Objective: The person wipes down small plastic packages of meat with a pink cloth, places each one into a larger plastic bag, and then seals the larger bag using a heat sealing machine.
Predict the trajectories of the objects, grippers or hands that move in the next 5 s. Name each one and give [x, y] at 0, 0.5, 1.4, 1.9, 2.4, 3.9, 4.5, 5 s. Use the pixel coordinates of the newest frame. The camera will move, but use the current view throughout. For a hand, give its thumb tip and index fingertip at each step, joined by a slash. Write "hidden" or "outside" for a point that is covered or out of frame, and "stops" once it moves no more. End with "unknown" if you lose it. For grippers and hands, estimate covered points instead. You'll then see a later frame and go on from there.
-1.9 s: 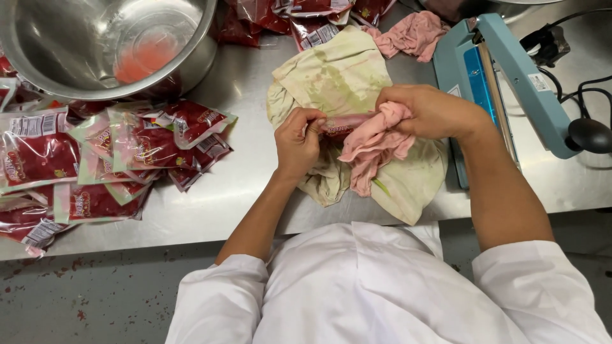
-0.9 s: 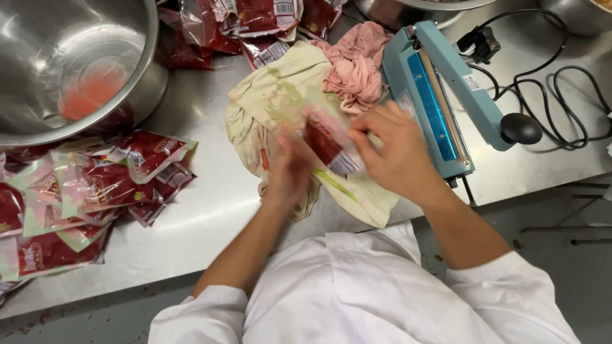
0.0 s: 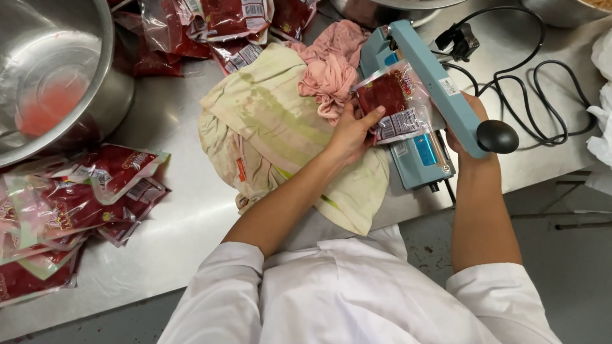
left hand: [386, 106]/[370, 100] [382, 108]/[370, 101] [380, 110]/[369, 103] [380, 109]/[369, 103] [379, 101]/[375, 104] [386, 96]/[379, 94] stops
right hand: [443, 99]/[445, 96] [461, 110]/[468, 97] [462, 144]/[458, 130] stops

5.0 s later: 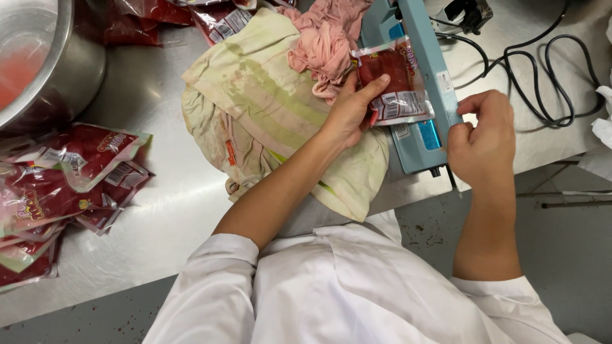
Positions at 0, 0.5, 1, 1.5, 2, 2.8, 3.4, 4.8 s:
plastic pouch of red meat: [393, 82] [378, 64] [279, 114] [271, 125] [270, 126] [276, 120] [282, 118] [294, 125]
left hand: [387, 77]/[380, 69] [375, 66]/[363, 48] [264, 119]/[257, 99] [279, 126]/[266, 95] [298, 149]/[269, 95] [255, 113]/[251, 113] [290, 129]/[279, 123] [290, 140]/[280, 132]
right hand: [469, 128]/[466, 113] [506, 84]/[506, 66] [309, 103]/[315, 111] [291, 117]/[297, 125] [295, 117]/[300, 123] [284, 135]/[284, 108] [287, 119]/[289, 115] [286, 138]/[293, 129]

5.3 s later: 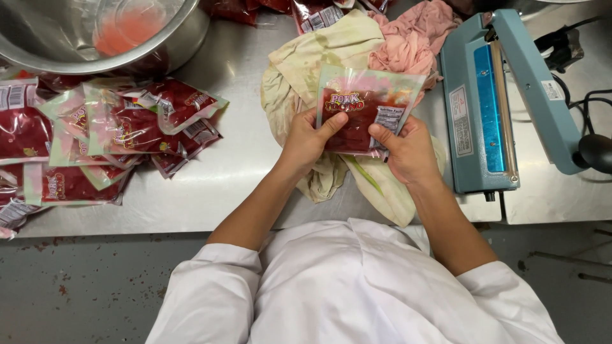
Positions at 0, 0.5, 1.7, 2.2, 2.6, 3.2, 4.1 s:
plastic pouch of red meat: [366, 111] [358, 112] [360, 122] [346, 113] [338, 105] [338, 105] outside
left hand: [351, 114]/[347, 113] [342, 106]/[343, 110] [328, 113]/[336, 120] [331, 93]/[332, 106] [342, 111]/[334, 86] [340, 115]/[336, 85] outside
right hand: [361, 124]/[369, 115] [360, 129]/[366, 116] [376, 117]/[374, 114] [367, 127]/[362, 129] [367, 122]/[359, 131] [367, 122]/[357, 131] [391, 127]/[382, 125]

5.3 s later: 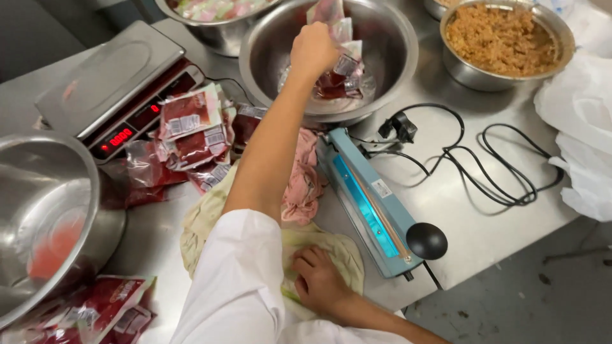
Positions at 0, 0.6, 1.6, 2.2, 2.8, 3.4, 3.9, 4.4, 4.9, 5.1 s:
plastic pouch of red meat: [327, 24] [238, 274] [245, 271] [259, 259] [258, 257] [255, 259] [255, 252] [247, 261] [217, 276] [217, 271]
left hand: [342, 51]/[325, 42] [247, 233]/[247, 227] [273, 277]/[254, 223] [280, 266]/[268, 229] [280, 258]/[270, 232] [276, 253]/[267, 238] [271, 252]/[261, 242] [242, 228]/[249, 226] [217, 236]/[224, 236] [213, 234]/[218, 234]
right hand: [301, 278]/[294, 270] [269, 235]/[271, 216] [297, 225]/[297, 225] [280, 255]/[282, 233] [277, 250]/[282, 238] [292, 223]/[291, 216] [283, 247]/[289, 220] [268, 247]/[273, 225] [263, 264]/[266, 215] [256, 258]/[260, 236]

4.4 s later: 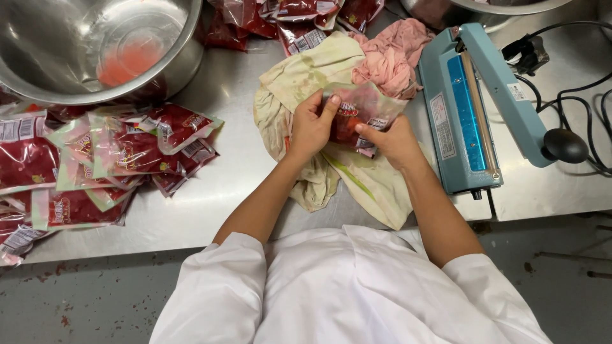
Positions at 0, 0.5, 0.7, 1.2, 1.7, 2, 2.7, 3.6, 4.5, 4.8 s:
plastic pouch of red meat: [361, 117] [361, 105] [366, 98] [373, 103] [378, 101] [376, 109] [371, 111] [359, 119] [353, 124] [356, 124]
left hand: [335, 98]/[339, 101] [328, 86]/[334, 89] [329, 80]/[333, 82] [331, 84]/[337, 89] [343, 83]/[347, 86] [365, 140]/[361, 112] [361, 138]/[355, 119] [349, 129]/[343, 121] [331, 110]/[336, 110] [319, 108]/[325, 120]
right hand: [353, 127]/[362, 108] [353, 135]/[370, 90] [346, 128]/[355, 110] [344, 134]/[353, 109] [359, 127]/[368, 115] [364, 129]/[377, 110] [359, 131]/[366, 117] [354, 139]/[361, 121] [390, 115]/[388, 117] [396, 118]/[396, 121]

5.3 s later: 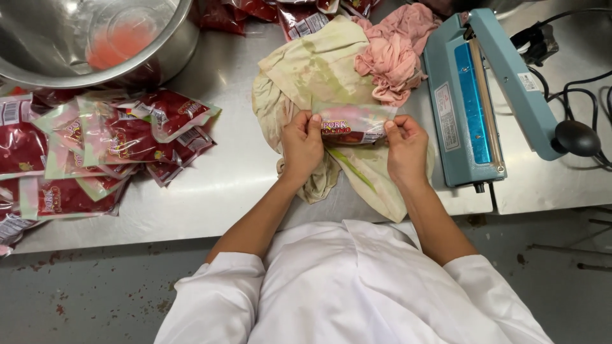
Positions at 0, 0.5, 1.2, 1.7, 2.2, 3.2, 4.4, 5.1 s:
pink wiping cloth: [388, 65] [383, 59] [476, 40] [344, 148] [362, 160] [363, 162] [390, 58] [401, 58]
plastic pouch of red meat: [352, 125] [354, 118] [352, 117] [328, 132] [327, 122] [322, 126] [352, 122] [354, 124]
left hand: [313, 115]/[321, 124] [320, 100]/[321, 112] [320, 98]/[321, 101] [320, 105]/[320, 104] [320, 109]/[323, 112] [322, 116]/[324, 119] [317, 104]/[323, 103] [376, 55]/[402, 23]
right hand: [388, 121]/[387, 123] [424, 38]/[422, 39] outside [321, 131]/[322, 66] [346, 123]/[349, 112] [333, 126]/[331, 113] [387, 112]/[384, 105] [394, 118]/[391, 127]

